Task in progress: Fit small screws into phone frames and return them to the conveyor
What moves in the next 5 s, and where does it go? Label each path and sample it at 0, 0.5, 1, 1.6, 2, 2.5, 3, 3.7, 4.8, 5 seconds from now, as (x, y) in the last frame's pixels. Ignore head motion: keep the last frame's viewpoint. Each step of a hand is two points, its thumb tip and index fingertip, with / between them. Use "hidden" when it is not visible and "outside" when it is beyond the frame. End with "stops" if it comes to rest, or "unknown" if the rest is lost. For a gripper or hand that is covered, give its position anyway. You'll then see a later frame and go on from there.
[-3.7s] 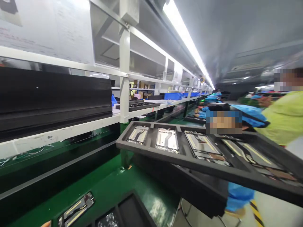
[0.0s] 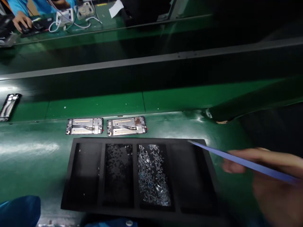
blue tweezers: hidden (214, 132) (219, 134) (220, 142) (220, 145) (164, 187) (157, 177) (151, 175) (149, 153) (141, 155)
phone frame with flex cable: (126, 126) (126, 126) (126, 126) (134, 126) (126, 143) (121, 190) (131, 190) (133, 177) (133, 181) (134, 180)

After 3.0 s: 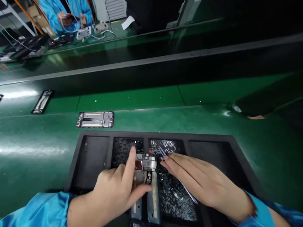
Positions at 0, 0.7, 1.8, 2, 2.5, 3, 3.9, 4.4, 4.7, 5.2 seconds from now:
blue tweezers: (178, 175) (169, 174) (170, 138) (158, 143) (148, 146) (162, 137) (145, 138) (137, 152) (140, 162) (173, 168)
phone frame with flex cable: (145, 188) (149, 180) (150, 184) (152, 183) (151, 182) (150, 182) (149, 180) (142, 193) (146, 194) (159, 198)
left hand: (147, 187)/(136, 152) (151, 206)/(164, 198) (159, 218)/(165, 194) (155, 211)/(164, 195) (154, 211)/(164, 194) (154, 205)/(164, 194) (150, 200)/(156, 186) (113, 217)/(118, 191) (117, 192)/(129, 157) (139, 220)/(145, 168)
right hand: (175, 168)/(166, 162) (170, 171)/(158, 161) (136, 146)/(143, 149) (133, 146)/(139, 148) (129, 148)/(136, 151) (135, 140)/(133, 139) (131, 141)/(130, 141) (131, 151)/(122, 146) (134, 160)/(129, 156) (155, 166)/(155, 159)

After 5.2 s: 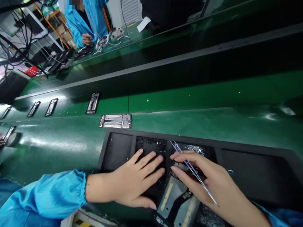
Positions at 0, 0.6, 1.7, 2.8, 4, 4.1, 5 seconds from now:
blue tweezers: (194, 172) (187, 173) (182, 183) (178, 142) (200, 149) (205, 156) (197, 156)
phone frame with flex cable: (179, 199) (180, 207) (171, 200) hidden (178, 197) (179, 199) (185, 203)
left hand: (159, 216)/(164, 170) (155, 159)/(156, 154) (140, 176)/(149, 165) unknown
right hand: (175, 168)/(175, 161) (172, 169)/(170, 164) (173, 174)/(163, 166) (163, 146)/(167, 151) (177, 155)/(181, 160) (180, 161)/(188, 170) (179, 162)/(192, 172)

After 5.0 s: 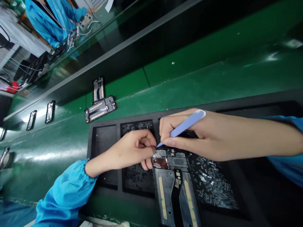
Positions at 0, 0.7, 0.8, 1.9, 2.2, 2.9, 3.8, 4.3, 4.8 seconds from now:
blue tweezers: (182, 127) (187, 102) (186, 103) (226, 64) (232, 63) (209, 74) (174, 82) (185, 125) (168, 140)
phone frame with flex cable: (175, 189) (177, 191) (179, 192) (177, 193) (150, 113) (161, 47) stops
phone frame with flex cable: (98, 90) (98, 90) (98, 90) (98, 90) (98, 90) (98, 90) (98, 70) (137, 182) (140, 190)
phone frame with flex cable: (100, 110) (100, 110) (100, 110) (100, 110) (100, 110) (91, 117) (98, 121) stops
left hand: (158, 152)/(156, 150) (154, 153)/(154, 150) (155, 153)/(154, 150) (178, 208)/(142, 162) (159, 135)/(120, 101) (114, 95)/(100, 90) (120, 77)/(88, 67) (150, 179)/(109, 152) (140, 156)/(136, 145)
right hand: (162, 141)/(181, 148) (160, 115)/(169, 120) (159, 115)/(168, 120) (201, 59)/(198, 86) (217, 52)/(204, 70) (192, 70)/(196, 79) (173, 73)/(183, 81) (165, 122)/(162, 128) (148, 139)/(151, 148)

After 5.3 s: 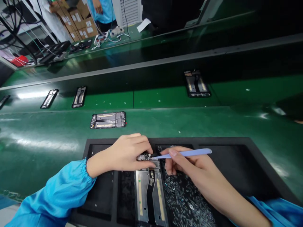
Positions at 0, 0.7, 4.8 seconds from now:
blue tweezers: (182, 154) (217, 177) (178, 168)
phone frame with flex cable: (151, 191) (152, 184) (168, 183)
left hand: (158, 168)/(150, 154) (155, 152)/(152, 154) (174, 210)/(186, 198)
right hand: (168, 149)/(163, 160) (192, 166)/(183, 159) (167, 169)/(156, 165)

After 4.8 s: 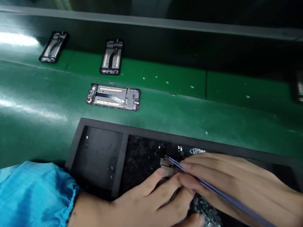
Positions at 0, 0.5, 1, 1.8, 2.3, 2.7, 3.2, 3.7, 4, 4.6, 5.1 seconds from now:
blue tweezers: (218, 191) (220, 189) (223, 187) (211, 153) (215, 136) (205, 133) (212, 143) (224, 141) (218, 137) (214, 141) (213, 141)
phone frame with flex cable: (173, 186) (177, 175) (175, 183) (175, 184) (174, 189) (179, 198) (177, 199) (177, 198) (178, 198) (175, 199) (175, 199)
left hand: (181, 223)/(199, 214) (184, 220)/(200, 213) (182, 224)/(198, 211) (180, 218)/(201, 211) (181, 218)/(195, 207) (158, 150)/(163, 156) (163, 159)/(164, 156) (161, 161)/(163, 154) (163, 160)/(162, 153) (160, 158)/(161, 153) (159, 158)/(161, 153)

